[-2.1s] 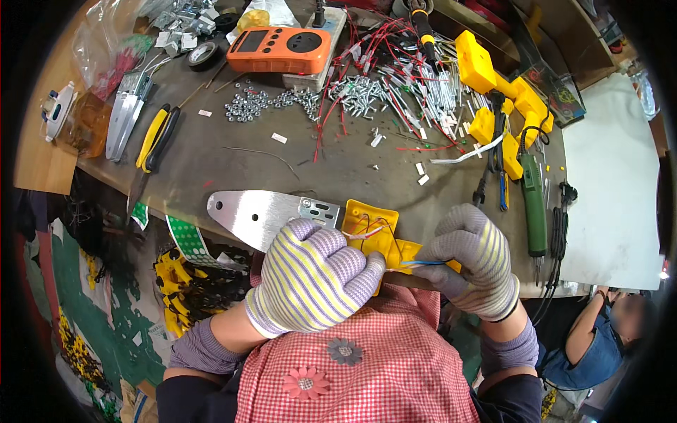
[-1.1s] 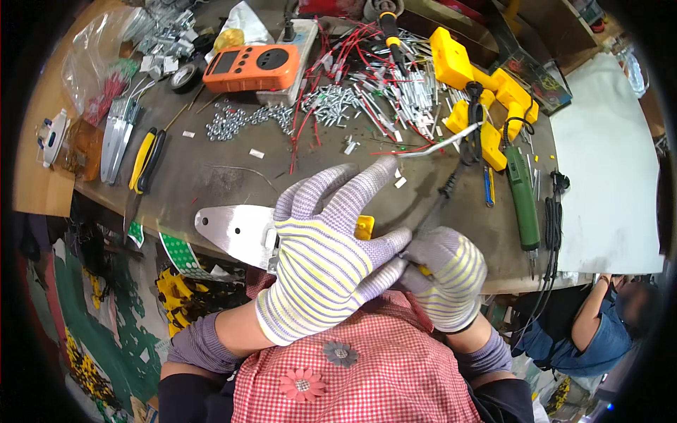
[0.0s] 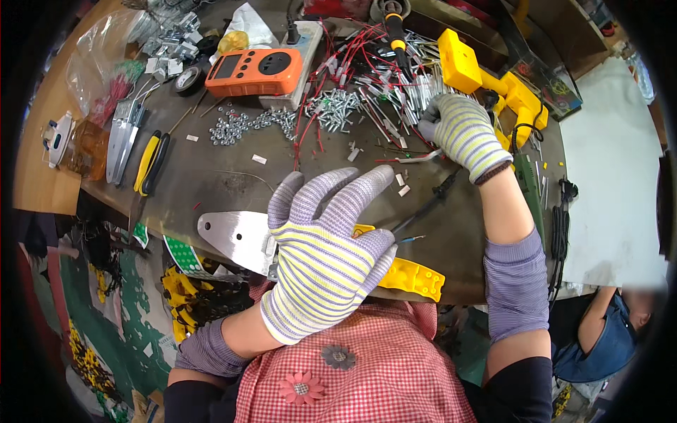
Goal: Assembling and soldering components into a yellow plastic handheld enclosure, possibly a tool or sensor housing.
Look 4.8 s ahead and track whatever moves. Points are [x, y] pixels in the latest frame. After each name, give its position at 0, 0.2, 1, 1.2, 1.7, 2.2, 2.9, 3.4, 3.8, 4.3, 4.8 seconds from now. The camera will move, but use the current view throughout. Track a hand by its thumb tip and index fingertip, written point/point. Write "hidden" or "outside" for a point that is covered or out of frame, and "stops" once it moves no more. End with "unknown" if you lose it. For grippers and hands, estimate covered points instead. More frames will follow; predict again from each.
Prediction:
yellow plastic housing half: [394, 272] [394, 272] [394, 272] [394, 272] [350, 273] [364, 245] stops
tapered metal blade plate: [248, 239] [248, 239] [248, 239] [248, 239] [272, 257] [267, 237] stops
black power cord: [443, 187] [440, 187] [447, 184] [463, 147] stops
white thermostat switch with thin metal probe: hidden hidden hidden hidden hidden hidden hidden hidden hidden outside [104, 136]
left hand: [379, 258]/[377, 245] [378, 254]/[373, 243] [375, 257]/[376, 242] [384, 261]/[381, 246] [303, 289]/[311, 216] [239, 155]/[233, 122] [162, 85]/[166, 66] [155, 63]/[158, 39] [166, 7]/[155, 7] [127, 13]/[136, 23] [100, 95]/[186, 121]
right hand: [424, 126]/[433, 119] [435, 129]/[440, 121] [409, 248]/[414, 227] [412, 240]/[421, 225] [453, 193]/[442, 182] [482, 258]/[489, 246] [459, 284]/[465, 273] [166, 63]/[159, 25] [148, 79]/[160, 67] [200, 164]/[185, 117] [399, 238]/[381, 188]

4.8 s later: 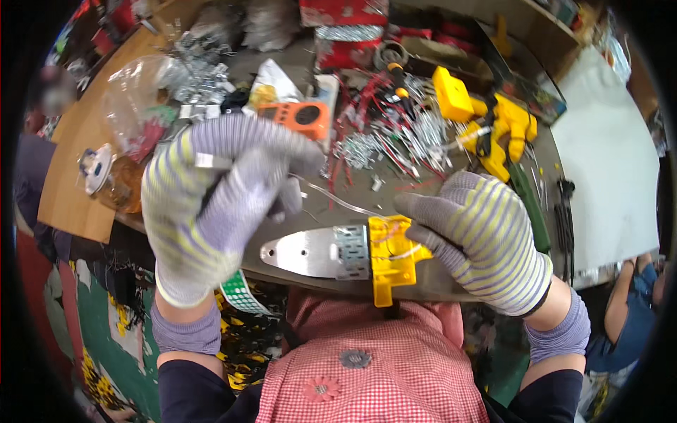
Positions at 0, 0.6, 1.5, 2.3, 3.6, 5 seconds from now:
yellow plastic housing half: [395, 254] [404, 254] [385, 247] [376, 245] [375, 238] [392, 247]
tapered metal blade plate: [317, 254] [340, 257] [320, 255] [313, 255] [323, 256] [289, 258]
white thermostat switch with thin metal probe: [212, 161] [470, 299] [445, 277] [404, 265] hidden [421, 302]
left hand: [261, 131]/[292, 157] [358, 298]/[360, 214] [342, 291]/[336, 210] [344, 288]/[333, 207] [349, 286]/[341, 211] [372, 285]/[372, 251]
right hand: [424, 240]/[408, 205] [479, 311]/[471, 293] [461, 291]/[447, 272] [424, 285]/[412, 267] [393, 271]/[387, 256] [411, 318]/[413, 284]

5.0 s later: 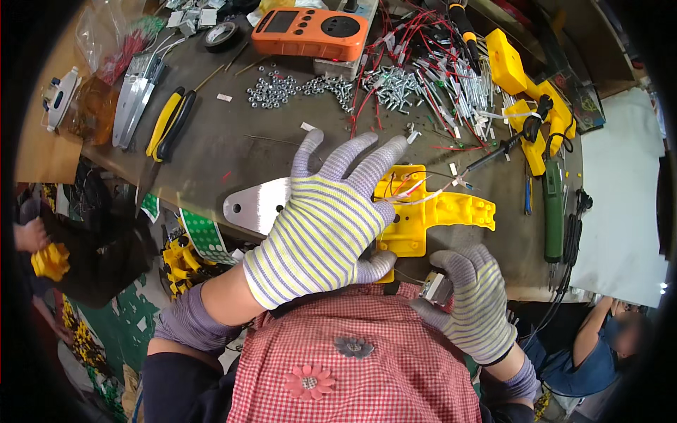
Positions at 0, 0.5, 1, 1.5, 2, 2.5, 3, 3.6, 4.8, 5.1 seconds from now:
tapered metal blade plate: [277, 209] [275, 208] [275, 207] [277, 207] [275, 207] [267, 199] stops
white thermostat switch with thin metal probe: [436, 288] [450, 261] [440, 234] [416, 232] stops
black and orange soldering iron: [465, 30] [465, 30] [465, 30] [465, 30] [465, 30] [465, 30] [451, 26] [563, 214] [514, 210] [514, 209]
thin solder wire: [275, 140] [275, 140] [275, 140] [275, 140] [275, 140] hidden hidden [375, 212] [383, 217] hidden
left hand: [380, 256]/[387, 214] [383, 256]/[377, 217] [386, 256]/[383, 211] [386, 258]/[386, 211] [383, 259]/[378, 215] [321, 196]/[321, 177] [308, 154]/[300, 145] [325, 209]/[334, 199] [347, 210]/[363, 202] [373, 220]/[376, 188]
right hand: [417, 300]/[431, 265] [436, 286]/[453, 228] [438, 254]/[451, 220] [412, 248]/[421, 211] [400, 252]/[421, 211] [467, 250]/[487, 204] [455, 29]/[441, 3] [608, 197]/[587, 177] [566, 190]/[545, 167] [564, 181]/[546, 172]

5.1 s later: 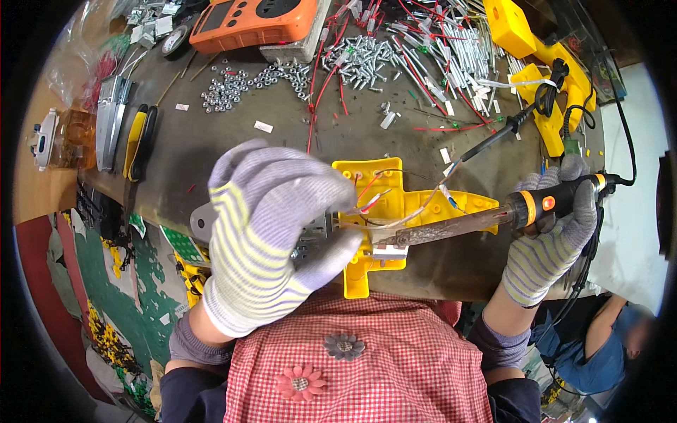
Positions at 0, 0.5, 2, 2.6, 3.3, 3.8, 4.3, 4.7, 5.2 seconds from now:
black and orange soldering iron: [525, 207] [520, 207] [539, 234] [517, 237] [520, 236] [522, 236] [527, 229] [526, 227] [513, 224]
thin solder wire: hidden hidden [233, 212] [233, 212] [233, 212] [233, 212] [277, 221] [317, 229] [371, 238]
left hand: [340, 231]/[332, 198] [344, 209]/[366, 195] [355, 235]/[356, 226] [360, 246]/[356, 236] [362, 248]/[361, 238] [363, 247]/[364, 236] [339, 244]/[341, 189] [251, 190]/[248, 181] [347, 232]/[345, 226]
right hand: [588, 175]/[566, 159] [586, 183]/[562, 157] [593, 218]/[572, 201] [574, 221]/[557, 197] [576, 220]/[559, 196] [576, 226]/[564, 196] [575, 218]/[556, 192] [574, 213]/[556, 195] [570, 205]/[547, 186]

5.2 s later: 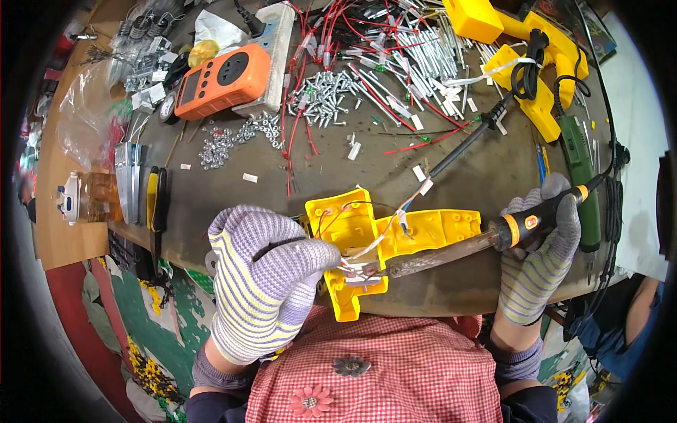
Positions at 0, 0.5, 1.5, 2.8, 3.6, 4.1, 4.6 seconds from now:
short white insulating sleeve: [402, 217] [402, 217] hidden [368, 242] [368, 247] hidden hidden
black and orange soldering iron: [508, 231] [504, 229] [501, 233] [522, 233] [514, 235] [528, 242] [528, 245]
left hand: [320, 264]/[318, 259] [326, 256]/[328, 249] [387, 235]/[411, 205] [345, 246]/[361, 207] [359, 253]/[394, 199] [364, 257]/[402, 206] [361, 255]/[400, 217]
right hand: [573, 195]/[547, 178] [569, 193]/[542, 178] [569, 194]/[547, 190] [584, 196]/[561, 188] [584, 203]/[562, 190] [594, 207]/[571, 189] [593, 211]/[571, 201]

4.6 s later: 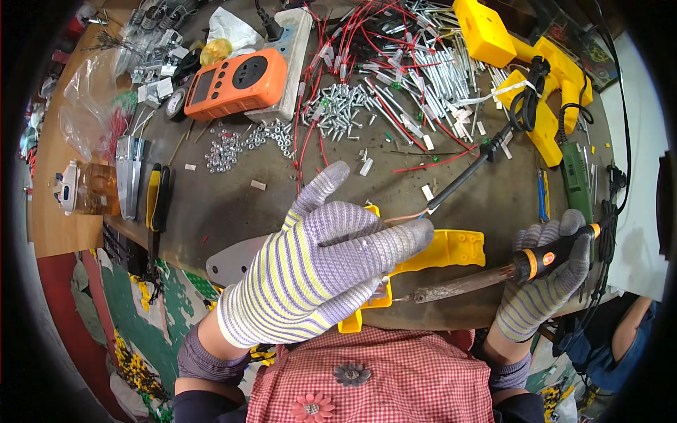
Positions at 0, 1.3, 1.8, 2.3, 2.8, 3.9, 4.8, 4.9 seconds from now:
yellow plastic housing half: [413, 259] [413, 259] [413, 259] [413, 259] [413, 259] [358, 242] [359, 271] [360, 269]
white thermostat switch with thin metal probe: [379, 291] [379, 291] [379, 291] [379, 291] [379, 291] [377, 271] [361, 286] [361, 286]
black and orange soldering iron: [527, 264] [456, 5] [434, 13] [407, 1] stops
left hand: [368, 269]/[410, 235] [379, 273]/[423, 220] [379, 273]/[423, 221] [385, 282]/[417, 223] [379, 281]/[409, 236] [367, 303]/[382, 291] [344, 248]/[327, 199] [338, 247]/[326, 201]
right hand: [588, 234]/[568, 224] [434, 11]/outside [423, 10]/outside [420, 237]/[405, 201] [404, 251]/[400, 207] [392, 262]/[385, 252] [352, 277]/[348, 245] [373, 284]/[372, 255]

